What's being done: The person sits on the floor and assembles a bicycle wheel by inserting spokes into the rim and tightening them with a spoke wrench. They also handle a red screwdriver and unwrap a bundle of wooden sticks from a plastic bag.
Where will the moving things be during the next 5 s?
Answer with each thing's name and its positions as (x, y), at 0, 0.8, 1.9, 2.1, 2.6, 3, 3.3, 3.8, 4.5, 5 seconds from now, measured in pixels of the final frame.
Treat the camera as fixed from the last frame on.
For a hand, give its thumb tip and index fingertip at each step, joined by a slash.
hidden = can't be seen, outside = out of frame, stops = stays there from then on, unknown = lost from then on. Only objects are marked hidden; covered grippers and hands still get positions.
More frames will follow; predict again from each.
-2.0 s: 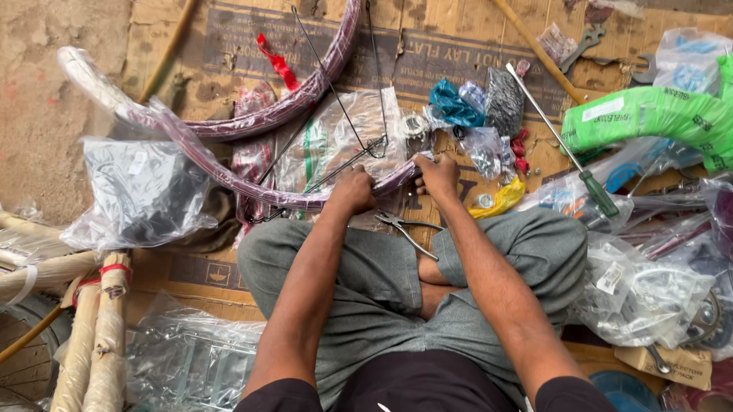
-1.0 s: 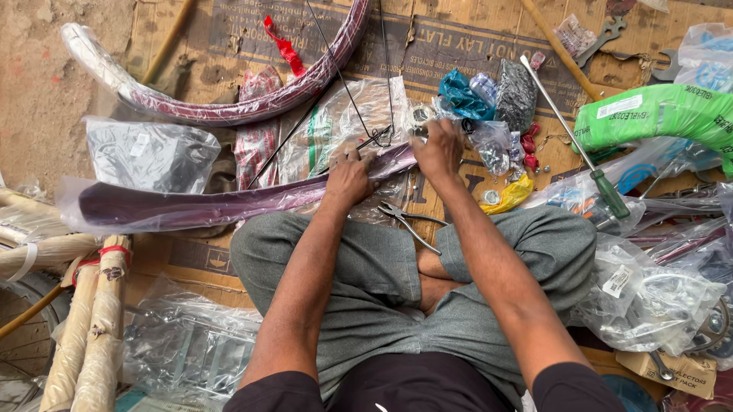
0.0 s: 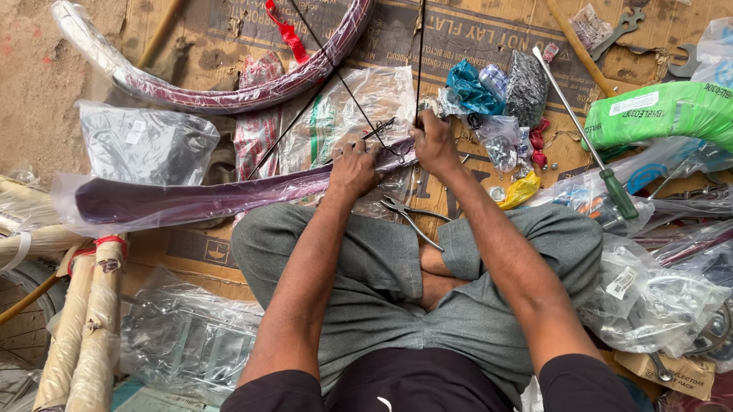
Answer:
black V-shaped wire mudguard stay: (384, 97) (433, 120) (419, 133) (426, 134) (424, 131) (421, 132) (423, 129) (423, 130) (425, 131) (431, 131)
left hand: (382, 177)/(378, 145) (385, 179)/(380, 147) (388, 156)/(383, 155) (388, 156)/(384, 155) (389, 154)/(384, 153) (388, 154)/(384, 151) (389, 152)/(385, 152) stops
right hand: (413, 129)/(420, 125) (416, 129)/(419, 128) (426, 157)/(431, 157) (419, 183)/(424, 171) (419, 182)/(421, 181) (429, 186)/(423, 187) (426, 182)/(425, 181) (421, 184)/(421, 177) (409, 150)/(404, 153) (410, 156)/(405, 152)

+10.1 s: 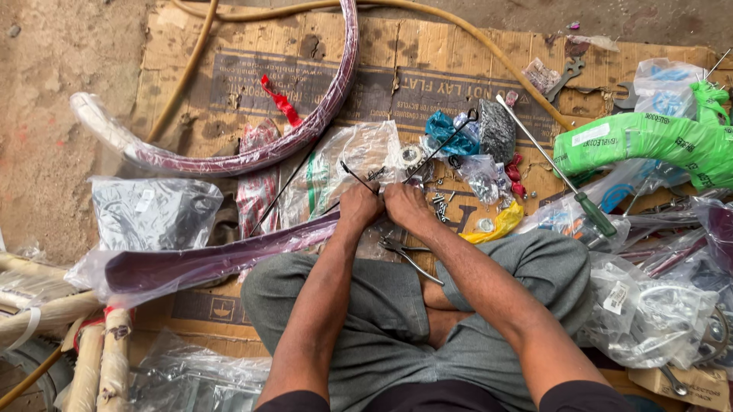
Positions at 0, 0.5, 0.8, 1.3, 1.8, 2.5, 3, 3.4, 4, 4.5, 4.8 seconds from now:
purple plastic-wrapped mudguard: (254, 250) (250, 250) (255, 247) (241, 235) (238, 236) (243, 240) (241, 246) (241, 245) (238, 226) stops
black V-shaped wire mudguard stay: (407, 177) (405, 182) (394, 179) (392, 156) (382, 170) (399, 166) (398, 169) (397, 172) (381, 179) (389, 168) (385, 165)
left hand: (379, 195)/(377, 194) (382, 198)/(372, 191) (387, 196)/(374, 198) (382, 195)/(372, 199) (383, 194)/(374, 196) (377, 197)/(374, 200) (374, 199)/(372, 201) (380, 203)/(375, 204) (394, 196)/(382, 207) (397, 187)/(373, 205) (398, 188)/(370, 208)
right hand: (398, 197)/(398, 201) (395, 199)/(396, 199) (394, 206)/(400, 206) (394, 207)/(400, 203) (397, 205)/(397, 206) (396, 204)/(397, 200) (398, 204)/(398, 203) (393, 205)/(394, 203) (413, 189)/(410, 187) (391, 206)/(395, 201) (391, 206)/(395, 200)

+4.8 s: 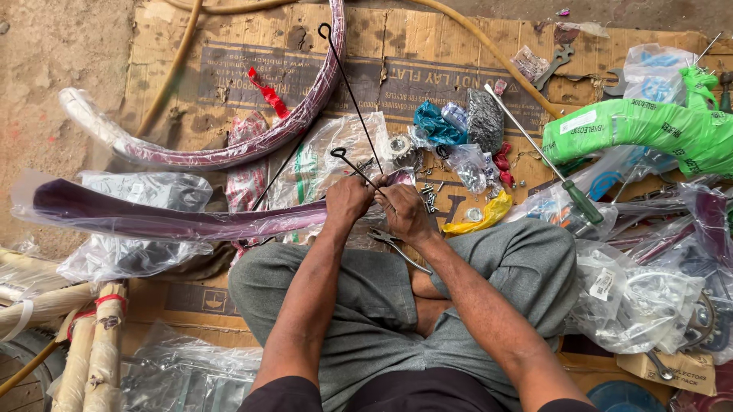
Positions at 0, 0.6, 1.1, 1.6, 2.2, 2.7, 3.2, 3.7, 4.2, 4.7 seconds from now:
purple plastic-wrapped mudguard: (223, 225) (211, 253) (215, 247) (221, 250) (215, 238) (462, 170) (427, 173) (415, 170) stops
black V-shaped wire mudguard stay: (370, 154) (359, 150) (373, 153) (379, 160) (375, 154) (434, 115) (366, 157) (406, 176) (404, 187) (404, 187)
metal pliers: (395, 244) (395, 244) (395, 244) (395, 244) (395, 244) (395, 244) (395, 244) (388, 239) (423, 222) (382, 176)
left hand: (385, 178)/(358, 198) (375, 171)/(354, 187) (380, 178)/(356, 198) (376, 181)/(358, 202) (387, 181)/(366, 201) (455, 174)/(460, 130) (314, 168)/(320, 165) (318, 167)/(314, 164) (321, 169)/(317, 160) (326, 164)/(319, 158)
right hand: (375, 197)/(380, 191) (395, 201)/(395, 193) (381, 200)/(383, 194) (392, 196)/(392, 192) (422, 182)/(421, 179) (401, 204)/(401, 187) (370, 180)/(356, 155) (398, 249)/(396, 231) (416, 216)/(410, 206) (395, 208)/(387, 193)

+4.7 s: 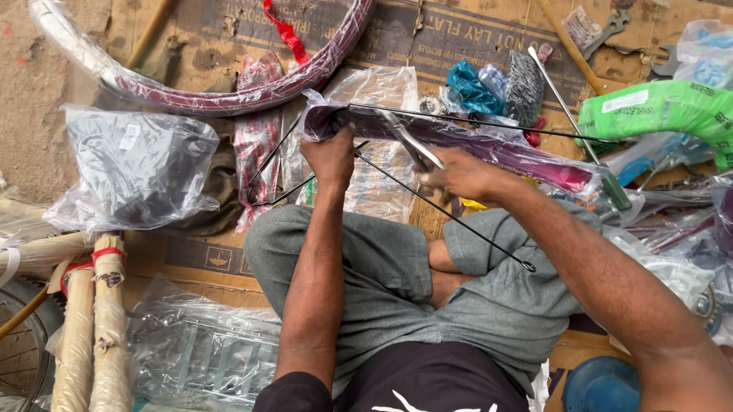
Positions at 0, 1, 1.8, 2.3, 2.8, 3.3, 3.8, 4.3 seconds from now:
purple plastic-wrapped mudguard: (449, 136) (459, 136) (477, 138) (483, 155) (463, 141) (457, 133) (470, 141) (476, 149)
black V-shaped wire mudguard stay: (433, 158) (411, 179) (421, 183) (421, 196) stops
metal pliers: (412, 143) (384, 136) (380, 129) (381, 140) stops
left hand: (350, 122)/(343, 114) (352, 125)/(351, 116) (353, 125)/(353, 120) (352, 124)/(354, 117) (350, 121)/(352, 128) (352, 124)/(355, 122) (351, 126)/(356, 125) (351, 120)/(354, 114)
right hand: (422, 180)/(413, 162) (420, 169)/(415, 124) (410, 159)/(412, 115) (403, 168)/(406, 121) (411, 167)/(393, 122) (403, 173)/(390, 125) (405, 166)/(394, 124) (398, 164)/(395, 121)

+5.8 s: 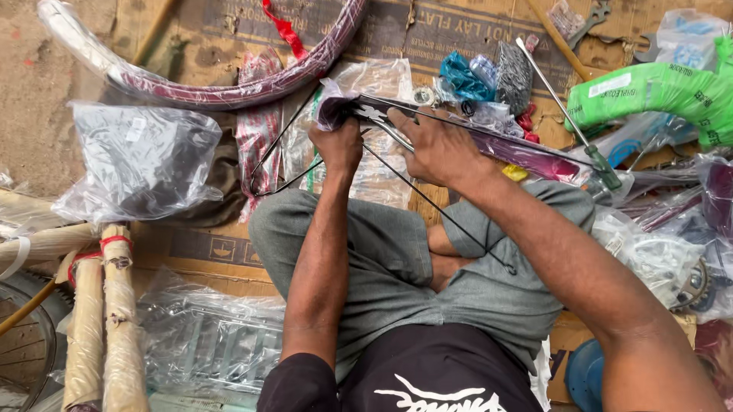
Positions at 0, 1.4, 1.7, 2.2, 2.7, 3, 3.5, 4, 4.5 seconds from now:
purple plastic-wrapped mudguard: (470, 136) (452, 126) (466, 133) (456, 129) (476, 137) (462, 132) (458, 125) (466, 134) (464, 130)
metal pliers: (384, 124) (408, 125) (385, 125) (384, 131) (384, 121) (386, 128) (389, 130) (381, 121) (385, 134)
right hand: (397, 155)/(392, 115) (419, 152)/(413, 121) (418, 152)/(400, 114) (412, 164)/(402, 121) (418, 147)/(401, 106) (411, 162)/(402, 117) (403, 155)/(397, 125) (409, 160)/(402, 118) (408, 157)/(401, 117)

